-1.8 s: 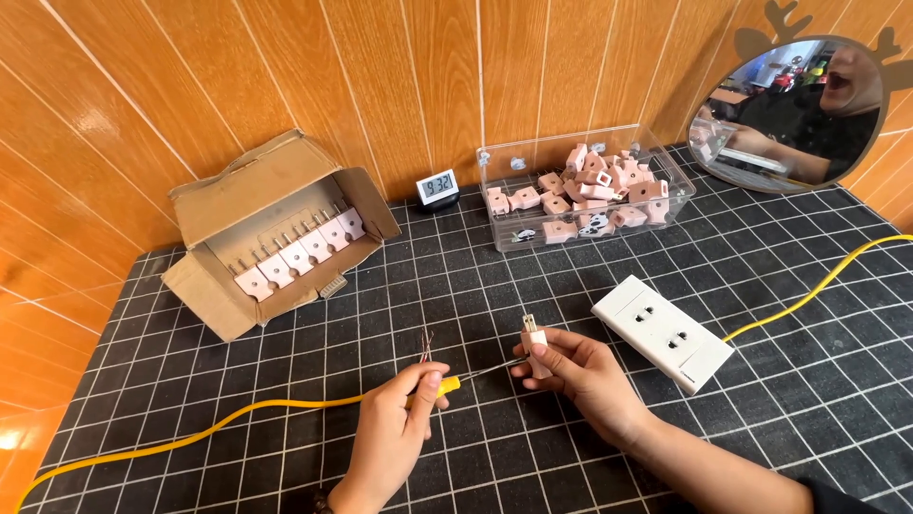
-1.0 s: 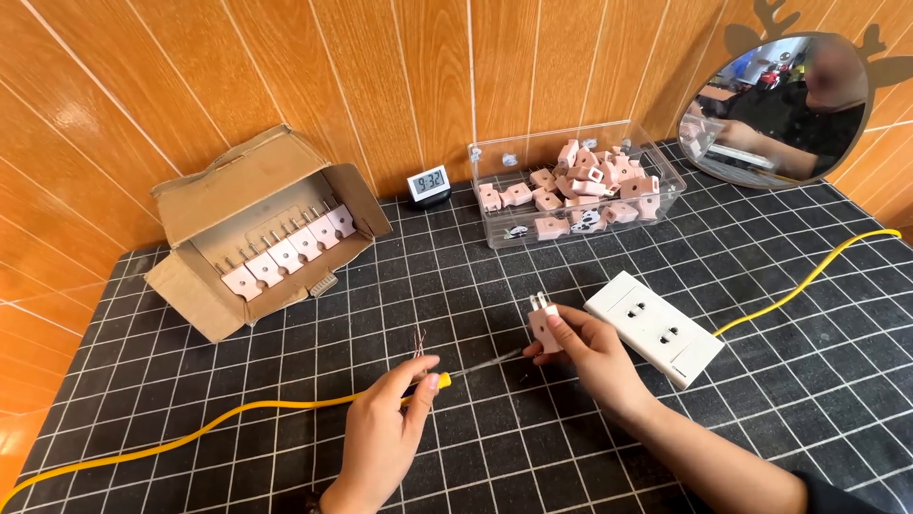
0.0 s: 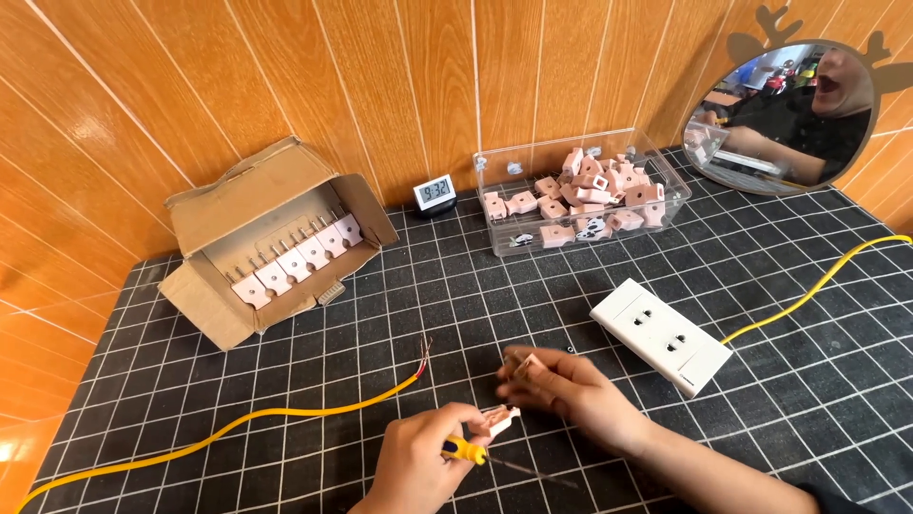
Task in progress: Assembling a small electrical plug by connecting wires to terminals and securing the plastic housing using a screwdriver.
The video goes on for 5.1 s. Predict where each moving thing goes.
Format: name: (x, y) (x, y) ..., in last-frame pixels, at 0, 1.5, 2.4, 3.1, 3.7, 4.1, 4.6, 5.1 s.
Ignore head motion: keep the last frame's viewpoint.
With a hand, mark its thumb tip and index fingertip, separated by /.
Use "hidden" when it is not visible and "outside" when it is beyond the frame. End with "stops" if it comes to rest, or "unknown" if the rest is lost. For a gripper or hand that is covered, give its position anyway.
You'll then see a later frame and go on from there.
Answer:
yellow-handled screwdriver: (476, 454) (463, 396) (453, 388) (458, 386) (456, 398) (454, 396) (454, 391) (456, 400)
pink plug housing half with ribbed interior: (528, 368) (485, 323) stops
pink plug housing half with channels: (495, 421) (504, 443) stops
metal plug prong with screw terminal: hidden (513, 386) (543, 339) (538, 351) stops
left hand: (488, 440)/(481, 429) (466, 410)/(463, 371) (452, 398)/(457, 372) (444, 405)/(464, 377) (445, 396)/(460, 385) (455, 404)/(459, 382) (450, 400)/(460, 383) (448, 399)/(460, 389)
right hand: (530, 370)/(502, 354) (526, 378)/(515, 345) (548, 341)/(534, 335) (542, 355)/(531, 350) stops

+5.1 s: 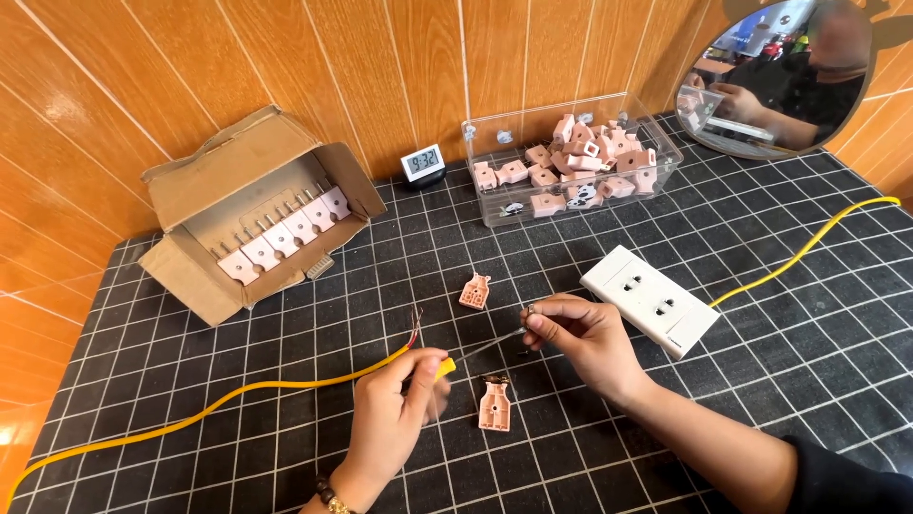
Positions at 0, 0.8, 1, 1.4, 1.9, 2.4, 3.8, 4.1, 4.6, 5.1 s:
metal plug prong with screw terminal: (525, 320) (524, 319) (517, 319) (508, 327) stops
metal plug prong with screw terminal: (495, 378) (495, 378) (495, 378) (495, 378) (499, 375) (516, 327) (528, 316) stops
left hand: (437, 365)/(449, 356) (423, 352)/(444, 355) (414, 347)/(435, 348) (417, 351)/(436, 350) (422, 353)/(439, 351) (419, 352)/(440, 351) (441, 367)/(446, 346) (441, 367)/(448, 353) (437, 367)/(449, 353) (433, 360)/(450, 358)
right hand: (533, 324)/(522, 316) (528, 324)/(521, 322) (524, 322)/(518, 321) (508, 351)/(501, 325) (505, 387)/(503, 378) (520, 343)/(504, 319) (534, 316)/(523, 313) (530, 323)/(522, 323) stops

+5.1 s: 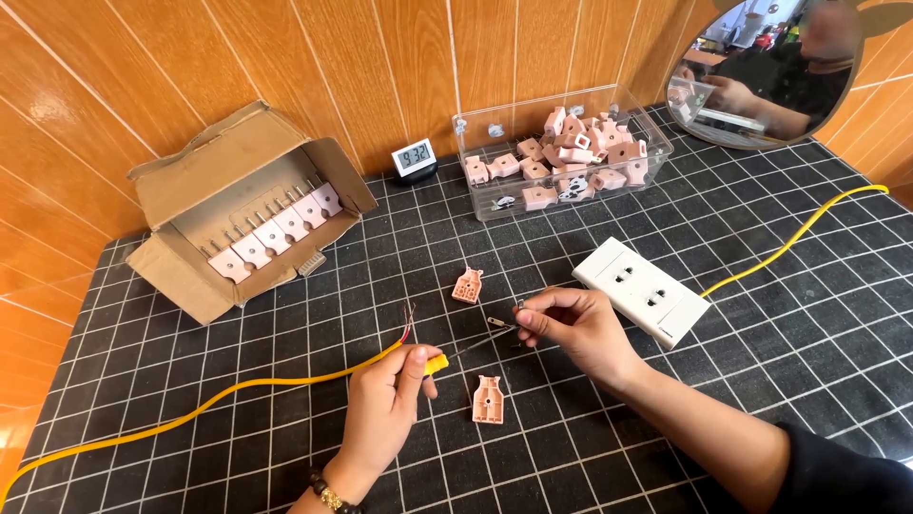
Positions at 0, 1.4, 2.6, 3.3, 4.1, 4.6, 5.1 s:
yellow-handled screwdriver: (437, 363) (433, 364) (460, 390) (460, 390) (460, 390) (465, 388) (470, 386)
yellow cable with stripped ends: (244, 384) (244, 384) (244, 384) (251, 403) (266, 401) (273, 401) (276, 404)
metal plug prong with screw terminal: (518, 316) (515, 314) (512, 315) (508, 324) (506, 348) (504, 344) (515, 308)
left hand: (423, 357)/(441, 355) (427, 358)/(437, 357) (431, 363)/(423, 346) (442, 374)/(445, 358) (460, 389)/(472, 374) (463, 395)/(475, 379) (460, 398)/(462, 384)
right hand: (521, 320)/(517, 320) (517, 318)/(515, 319) (514, 317)/(509, 315) (516, 329)/(509, 320) (510, 350)/(501, 346) (510, 343)/(499, 342) (521, 310)/(514, 306)

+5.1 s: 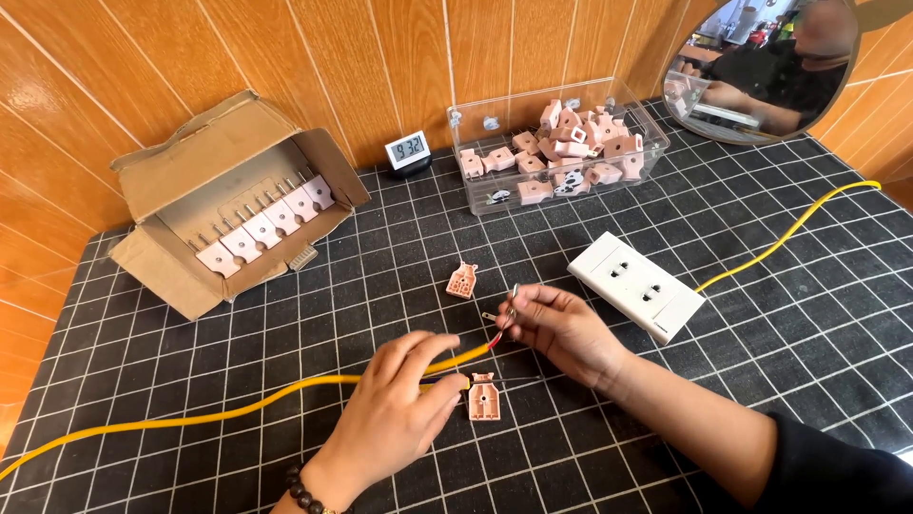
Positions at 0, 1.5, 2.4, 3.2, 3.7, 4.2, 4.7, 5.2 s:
yellow-handled screwdriver: (465, 383) (431, 349) (431, 349) (420, 358) (438, 387) (437, 386) (427, 377) (423, 377)
yellow cable with stripped ends: (265, 403) (266, 407) (264, 411) (252, 420) (260, 416) (258, 416) (251, 404) (250, 414)
metal plug prong with screw terminal: (511, 303) (508, 310) (509, 311) (507, 312) (495, 296) (495, 296) (484, 300) (473, 291)
left hand: (455, 395)/(457, 381) (427, 363)/(434, 340) (426, 367)/(434, 348) (436, 367)/(426, 341) (442, 384)/(444, 369) (440, 381)/(444, 369) (428, 383)/(436, 360) (429, 379)/(433, 357)
right hand: (517, 305)/(510, 301) (515, 309)/(510, 301) (514, 310)/(508, 305) (513, 310)/(506, 306) (519, 304)/(509, 298) (508, 329)/(498, 319) (510, 326)/(508, 334) (494, 334)/(491, 311)

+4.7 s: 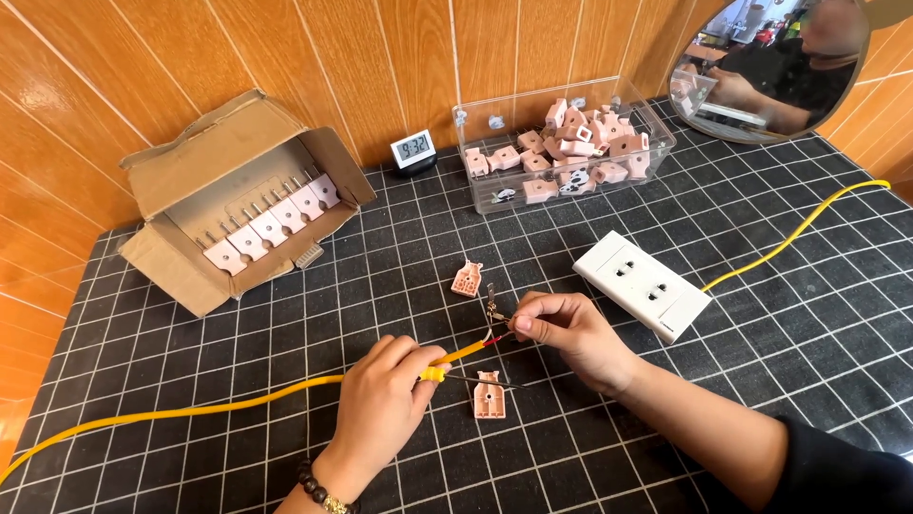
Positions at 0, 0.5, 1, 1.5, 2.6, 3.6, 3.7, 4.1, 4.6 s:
yellow-handled screwdriver: (434, 374) (430, 373) (434, 375) (439, 379) (442, 381) (422, 354) (423, 357) (421, 357) (426, 350)
metal plug prong with screw terminal: (498, 317) (495, 317) (507, 314) (513, 301) (514, 309) (512, 313) (512, 315) stops
left hand: (434, 380)/(442, 357) (435, 377)/(440, 354) (437, 378)/(443, 358) (440, 383)/(447, 361) (440, 384)/(450, 366) (415, 357)/(421, 350) (416, 358)/(420, 352) (412, 356)/(416, 353) (421, 368)/(433, 359)
right hand: (517, 324)/(515, 332) (500, 332)/(497, 309) (509, 321)/(509, 314) (517, 312)/(509, 303) (519, 308)/(508, 309) (517, 318)/(509, 313) (517, 319)/(509, 315) (516, 321)/(507, 317) (512, 324)/(505, 319)

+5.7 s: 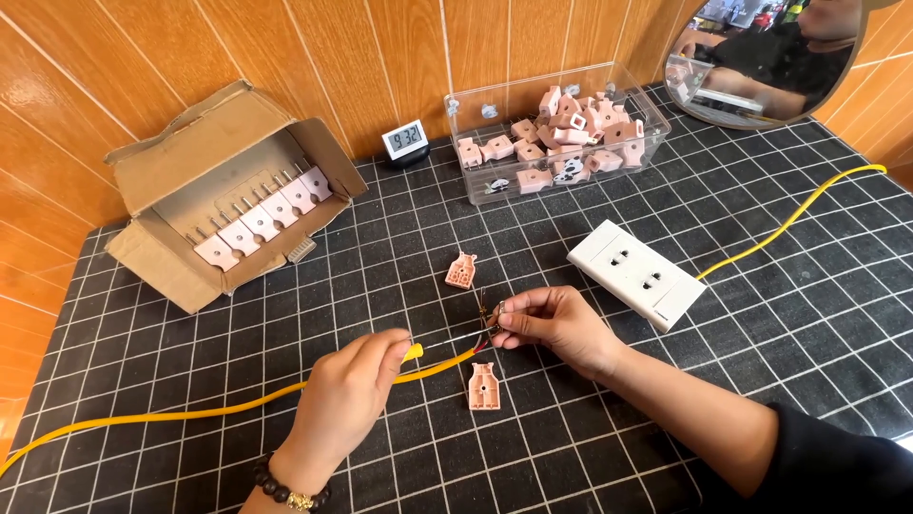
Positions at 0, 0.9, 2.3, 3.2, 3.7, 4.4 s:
yellow-handled screwdriver: (412, 351) (417, 347) (427, 326) (404, 319) stops
pink plug housing half with ribbed interior: (461, 270) (461, 270) (461, 270) (488, 284) (487, 313) (478, 326)
metal plug prong with screw terminal: (496, 316) (498, 314) (495, 321) (470, 287) (465, 282) (474, 287)
metal plug prong with screw terminal: (482, 301) (482, 298) (466, 314) (462, 283) (455, 282) (464, 285)
left hand: (407, 356)/(407, 335) (415, 359)/(416, 337) (406, 344)/(423, 317) (440, 364)/(448, 344) (439, 362)/(447, 343) (446, 370)/(454, 349)
right hand: (502, 321)/(497, 317) (504, 319)/(497, 315) (497, 329)/(492, 325) (500, 311)/(488, 283) (490, 328)/(499, 310) (495, 329)/(487, 314)

